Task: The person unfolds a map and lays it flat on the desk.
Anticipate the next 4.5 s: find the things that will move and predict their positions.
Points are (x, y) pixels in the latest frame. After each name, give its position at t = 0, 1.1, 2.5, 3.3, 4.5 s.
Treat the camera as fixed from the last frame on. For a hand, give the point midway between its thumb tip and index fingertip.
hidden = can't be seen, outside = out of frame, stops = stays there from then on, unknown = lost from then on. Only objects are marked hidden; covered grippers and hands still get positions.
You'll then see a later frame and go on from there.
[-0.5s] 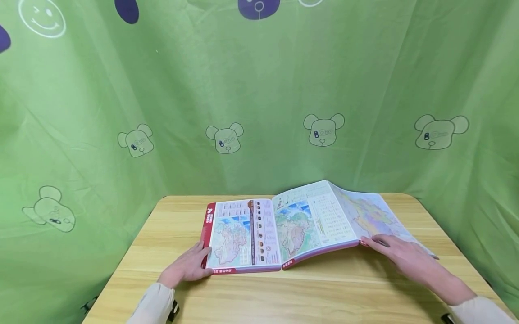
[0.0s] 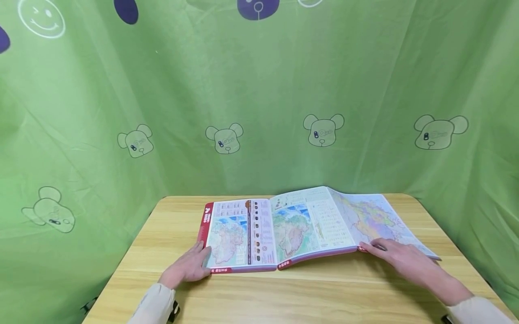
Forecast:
right hand: (385, 249) (379, 258) stops

